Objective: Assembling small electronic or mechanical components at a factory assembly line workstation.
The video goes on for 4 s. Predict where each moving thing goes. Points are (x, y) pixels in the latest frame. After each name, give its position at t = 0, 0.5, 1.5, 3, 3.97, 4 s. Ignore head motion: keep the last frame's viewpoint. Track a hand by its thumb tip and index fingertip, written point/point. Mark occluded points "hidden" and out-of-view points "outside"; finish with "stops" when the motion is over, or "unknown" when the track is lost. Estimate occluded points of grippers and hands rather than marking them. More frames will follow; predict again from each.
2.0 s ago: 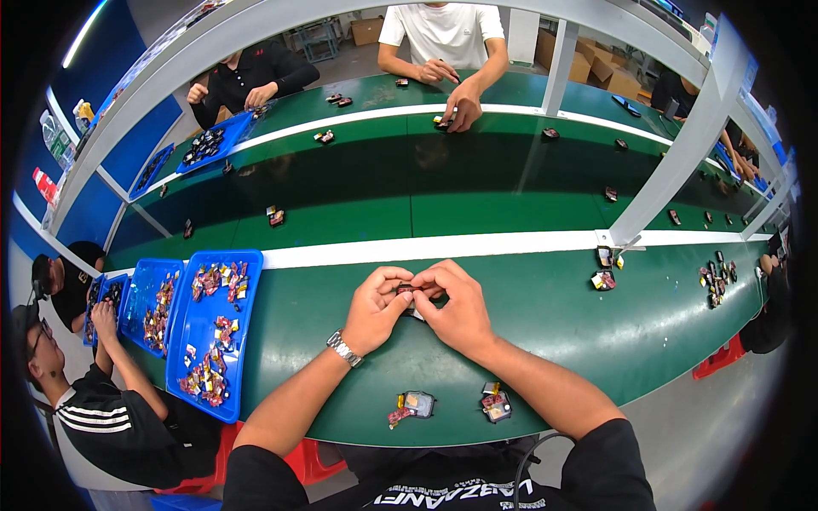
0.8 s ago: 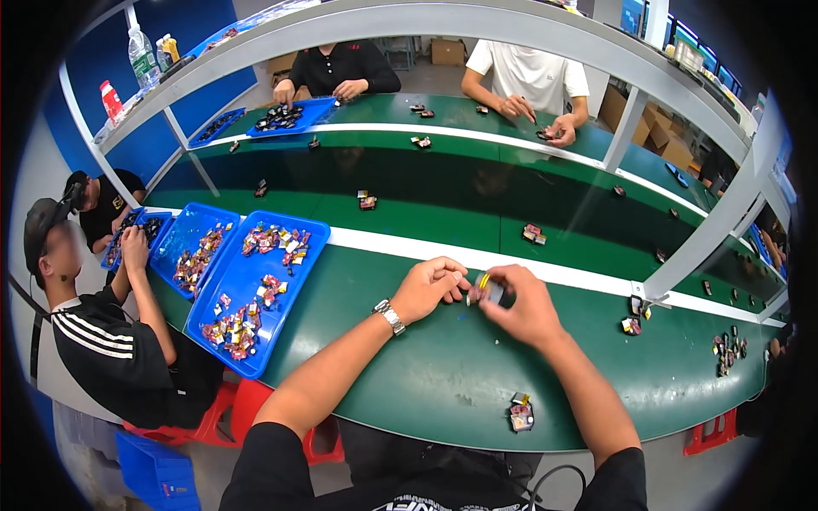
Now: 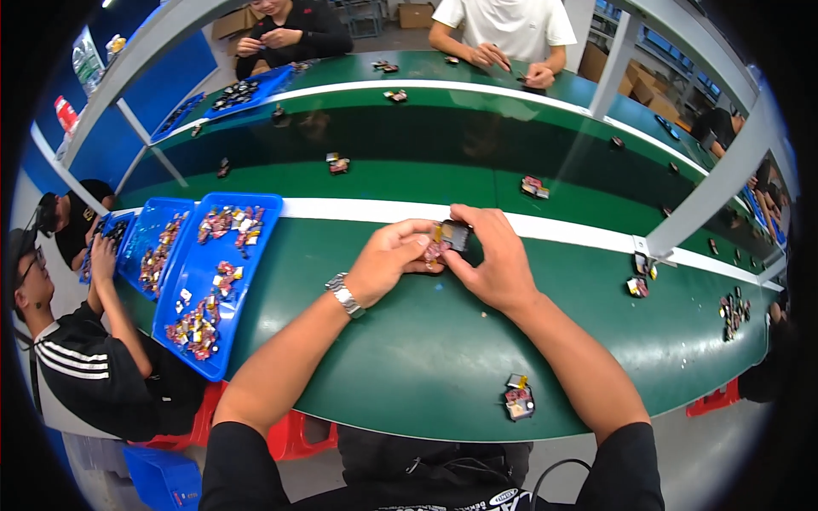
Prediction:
black casing with red circuit board: (446, 240) (442, 256) (435, 250) (439, 255) (445, 267) (445, 266)
left hand: (425, 237)/(438, 226) (424, 239)/(434, 228) (433, 254)/(442, 234) (431, 255)/(434, 240) (437, 258)/(441, 253) (438, 258)/(441, 253)
right hand: (451, 252)/(457, 209) (448, 267)/(437, 228) (442, 261)/(438, 252) (454, 255)/(446, 238) (450, 260)/(451, 260) (450, 260)/(450, 261)

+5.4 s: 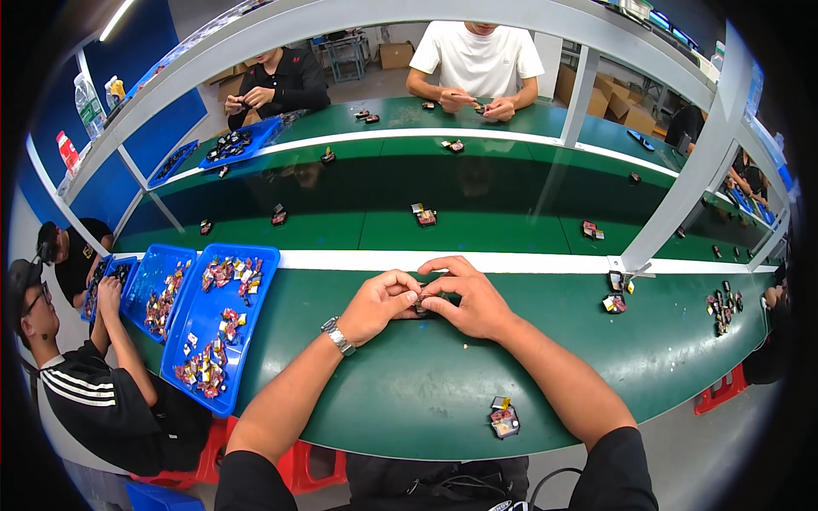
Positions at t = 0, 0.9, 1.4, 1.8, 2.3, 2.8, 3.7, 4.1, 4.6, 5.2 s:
black casing with red circuit board: (421, 301) (419, 291) (420, 292) (419, 291) (421, 289) (419, 286) (417, 288) (408, 290) (417, 293) (426, 292)
black casing with red circuit board: (424, 216) (424, 216) (424, 216) (424, 216) (424, 216) (424, 216) (424, 216) (424, 216) (489, 266) hidden
right hand: (428, 303)/(425, 298) (425, 305)/(423, 297) (423, 301)/(424, 295) (422, 300)/(419, 293) (420, 302)/(415, 293) (419, 301)/(414, 293) (421, 301)/(418, 291) (428, 287)/(425, 273) (489, 279)/(489, 256) (426, 301)/(425, 291)

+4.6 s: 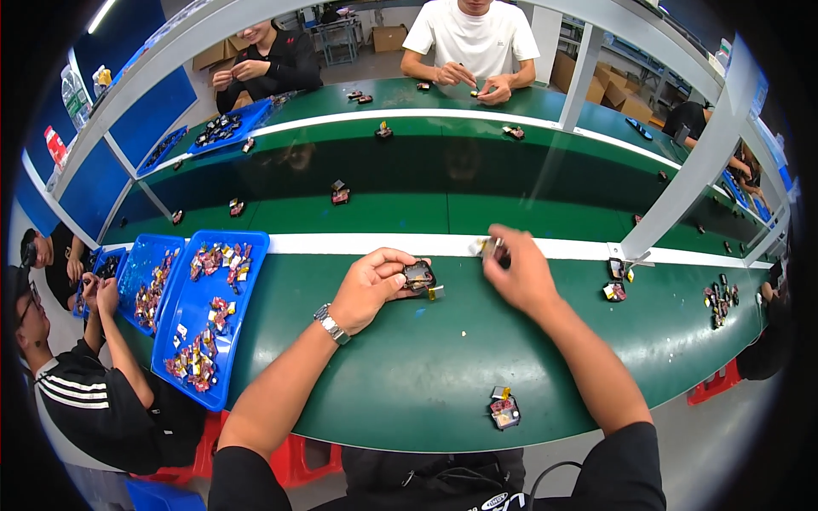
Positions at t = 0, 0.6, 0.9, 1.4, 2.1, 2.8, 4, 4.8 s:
black casing with red circuit board: (418, 277) (419, 282) (423, 273) (435, 275) (432, 272) (428, 286) (433, 293) (510, 210)
black casing with red circuit board: (495, 250) hidden hidden hidden hidden hidden hidden (472, 319)
black casing with red circuit board: (340, 193) (340, 193) (340, 193) (340, 193) (340, 193) (340, 193) (340, 193) (439, 188)
left hand: (406, 278)/(409, 262) (414, 276)/(423, 260) (411, 276)/(418, 260) (414, 282)/(423, 266) (409, 275)/(413, 259) (419, 278)/(426, 263) (422, 278)/(425, 271) (415, 268)/(423, 260)
right hand: (492, 264)/(492, 240) (427, 285)/(426, 275) (425, 284)/(420, 275) (429, 292)/(425, 279) (426, 292)/(419, 278) (436, 289)/(433, 276) (433, 276)/(436, 266) (436, 197)/(458, 183)

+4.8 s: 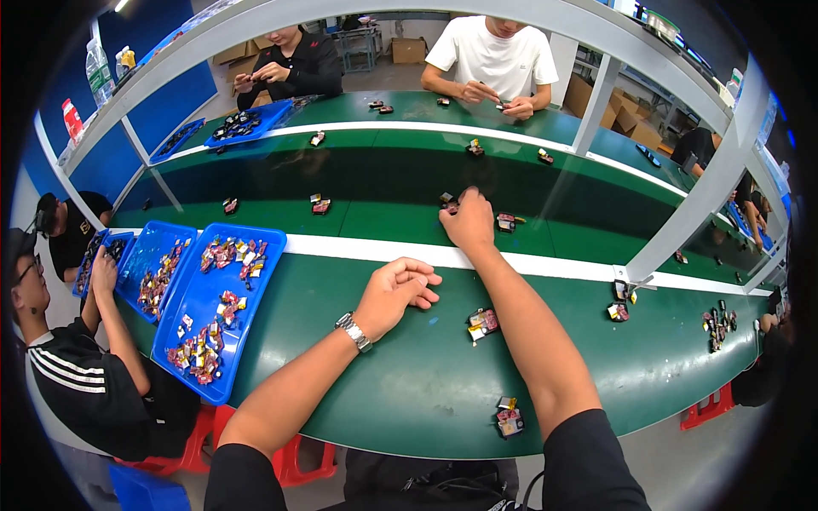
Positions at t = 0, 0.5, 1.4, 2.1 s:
black casing with red circuit board: (450, 203) (452, 293) stops
left hand: (421, 280)/(429, 272) (441, 273)/(455, 269) (438, 298)/(449, 269) (435, 292)/(448, 275)
right hand: (443, 212)/(465, 200) (465, 299)/(461, 273) (450, 296)/(449, 290) (447, 299)/(446, 292)

